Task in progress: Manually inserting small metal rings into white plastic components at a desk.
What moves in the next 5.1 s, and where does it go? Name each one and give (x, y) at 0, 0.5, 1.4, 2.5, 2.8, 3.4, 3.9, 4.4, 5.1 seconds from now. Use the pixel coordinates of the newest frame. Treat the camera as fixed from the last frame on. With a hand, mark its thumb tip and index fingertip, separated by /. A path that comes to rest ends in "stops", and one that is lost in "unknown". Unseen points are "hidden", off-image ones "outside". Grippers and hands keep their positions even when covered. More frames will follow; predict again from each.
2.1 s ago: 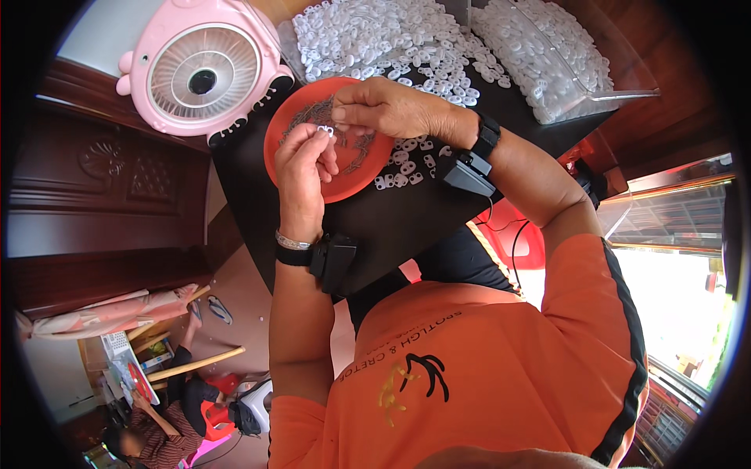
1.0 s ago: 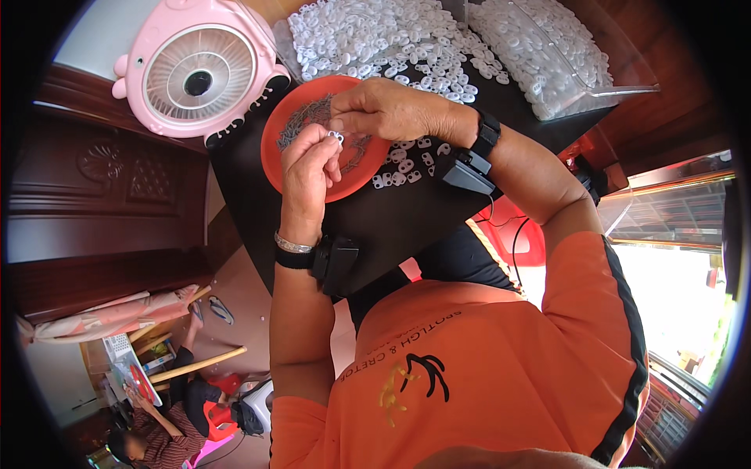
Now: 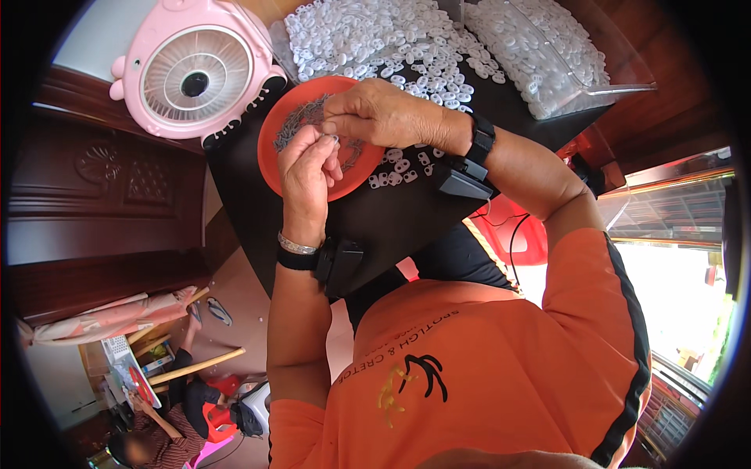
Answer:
white plastic two-hole plate: (334, 138) (316, 134) (322, 135) (318, 135) (318, 134) (318, 132) (310, 135) (315, 135) (316, 133)
white plastic oval shell: hidden hidden hidden hidden hidden (337, 102) (321, 130) (321, 140) (334, 137)
left hand: (327, 136)/(332, 150) (309, 135)/(317, 146) (317, 135)/(324, 146) (312, 136)/(318, 138) (310, 135)/(316, 137) (311, 135)/(321, 139) (299, 132)/(313, 134) (305, 133)/(315, 134) (307, 132)/(313, 133)
right hand: (328, 130)/(334, 130) (398, 74)/(400, 68) (403, 82)/(396, 79) (378, 83)/(375, 78) (383, 85)/(377, 82) (339, 101)/(329, 94) (331, 131)/(319, 126) (332, 139)/(327, 131) (339, 149)/(330, 140)

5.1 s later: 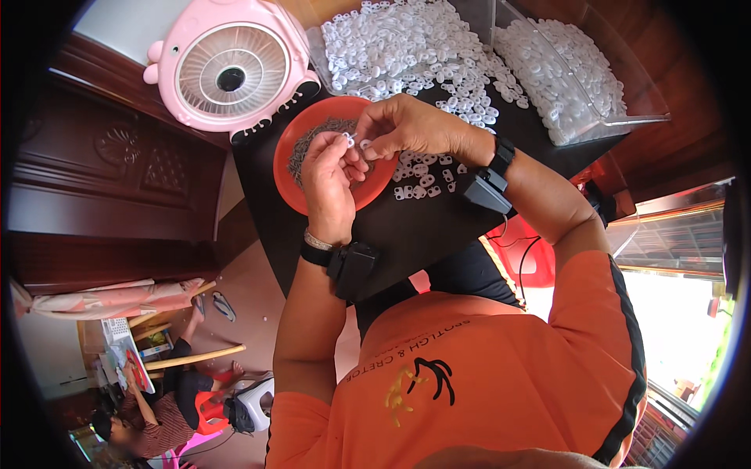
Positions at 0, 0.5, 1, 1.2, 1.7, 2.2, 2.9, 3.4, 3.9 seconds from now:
white plastic oval shell: (366, 145) (357, 150) (360, 132) (361, 122) (361, 128) (355, 134) (355, 139) stops
left hand: (340, 137)/(346, 140) (337, 136)/(342, 139) (340, 141)/(345, 146) (345, 141)/(349, 147) (352, 141)/(356, 149) (351, 141)/(357, 150) (343, 138)/(360, 141) (338, 138)/(355, 144) (338, 139)/(355, 144)
right hand: (369, 157)/(361, 148) (363, 159)/(355, 154) (368, 136)/(357, 132) (368, 122)/(360, 119) (367, 125)/(359, 123) (365, 138)/(355, 133) (363, 154)/(352, 134) (359, 160)/(347, 135) (359, 159)/(347, 137)

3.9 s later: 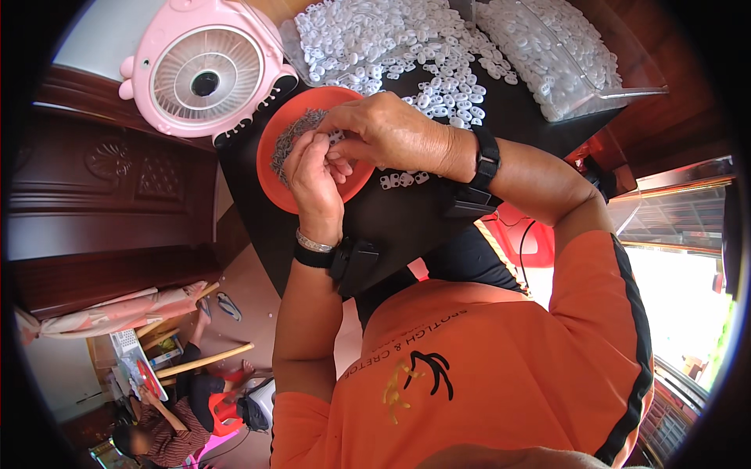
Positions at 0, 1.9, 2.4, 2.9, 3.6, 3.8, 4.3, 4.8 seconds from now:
white plastic two-hole plate: hidden hidden (333, 130) (315, 131) stops
left hand: (317, 132)/(335, 136) (321, 132)/(337, 142) (318, 126)/(342, 136) (310, 130)/(322, 139) (312, 132)/(322, 139) (312, 131)/(321, 137) (306, 131)/(316, 137) (311, 130)/(321, 141)
right hand: (340, 151)/(325, 130) (398, 66)/(395, 63) (340, 127)/(338, 117) (344, 139)/(338, 132) (355, 146)/(351, 136) (356, 149)/(350, 138) (353, 142)/(349, 131) (368, 162)/(360, 150)

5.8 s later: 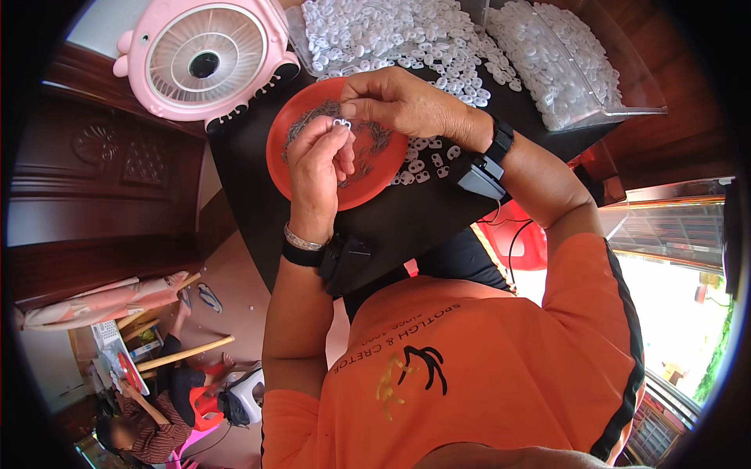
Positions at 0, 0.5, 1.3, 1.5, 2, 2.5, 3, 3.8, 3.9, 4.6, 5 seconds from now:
white plastic two-hole plate: (341, 124) (346, 127) (336, 124) (337, 123) (337, 123) (322, 122) (330, 122) (341, 125) stops
left hand: (342, 125)/(350, 138) (345, 128)/(352, 143) (332, 125)/(342, 138) (334, 124)/(342, 139) (329, 123)/(344, 126) (316, 124)/(332, 131) (323, 125)/(337, 127) (337, 126)/(346, 138) (337, 127)/(346, 138) (332, 124)/(349, 131) (320, 124)/(340, 136)
right hand: (343, 113)/(353, 115) (347, 117)/(354, 114) (400, 60)/(401, 52) (401, 63)/(401, 55) (348, 116)/(332, 113) (352, 118)/(350, 110) (350, 112)/(344, 110) (348, 116)/(344, 113) (348, 118)/(343, 113) (348, 143)/(340, 120) (343, 148)/(334, 124)

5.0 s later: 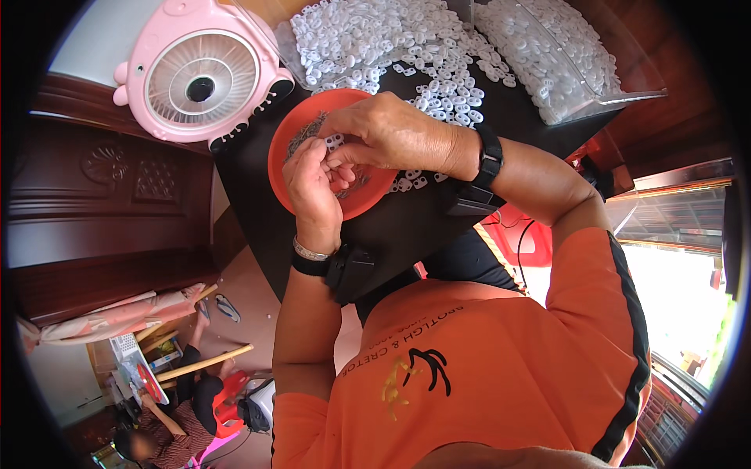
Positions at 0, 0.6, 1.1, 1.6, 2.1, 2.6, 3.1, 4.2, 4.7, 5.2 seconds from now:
white plastic two-hole plate: (334, 142) (333, 142) outside hidden hidden hidden hidden hidden hidden hidden
white plastic oval shell: (334, 141) (334, 141) outside hidden hidden hidden hidden hidden hidden hidden
white plastic two-hole plate: hidden hidden hidden hidden hidden hidden (347, 117) (335, 134) (313, 135) (313, 134)
left hand: (314, 139)/(335, 148) (315, 140)/(336, 149) (304, 139)/(311, 128) (265, 144)/(270, 134) (296, 139)/(307, 129) (336, 138)/(351, 136) (343, 136)/(354, 134) (333, 135)/(341, 145) (306, 135)/(314, 139) (306, 135)/(315, 137)
right hand: (338, 160)/(327, 137) (337, 152)/(331, 137) outside (372, 99)/(366, 93) (392, 74)/(391, 70) (376, 92)/(379, 86) (354, 115)/(355, 110) (344, 134)/(345, 130) (362, 164)/(356, 157) (348, 144)/(344, 139)

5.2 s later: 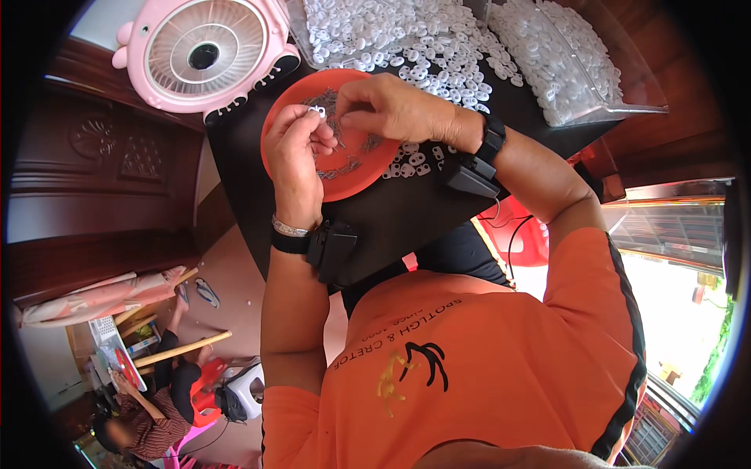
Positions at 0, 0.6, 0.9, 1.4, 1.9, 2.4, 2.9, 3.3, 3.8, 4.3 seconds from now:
white plastic two-hole plate: (318, 111) (341, 118) (342, 116) (343, 118) (341, 119) (340, 118) (338, 119) (325, 113) (335, 115) (333, 115)
small metal pin: (341, 125) (340, 107) (340, 105) (341, 108) (337, 110) (337, 110) (334, 112) hidden hidden hidden
left hand: (310, 112)/(319, 115) (335, 116)/(342, 128) (338, 116)/(342, 129) (338, 117)/(344, 129) (336, 116)/(343, 129) (336, 116)/(342, 130) (335, 115)/(345, 123) (320, 113)/(329, 121) (328, 114)/(336, 124) (330, 114)/(336, 126)
right hand: (352, 125)/(347, 120) (345, 101)/(354, 102) (345, 99)/(350, 99) (347, 106)/(350, 100) (343, 106)/(349, 100) (343, 108)/(348, 107) (340, 109)/(349, 105) (383, 50)/(382, 47) (400, 58)/(397, 55) (350, 96)/(342, 91)

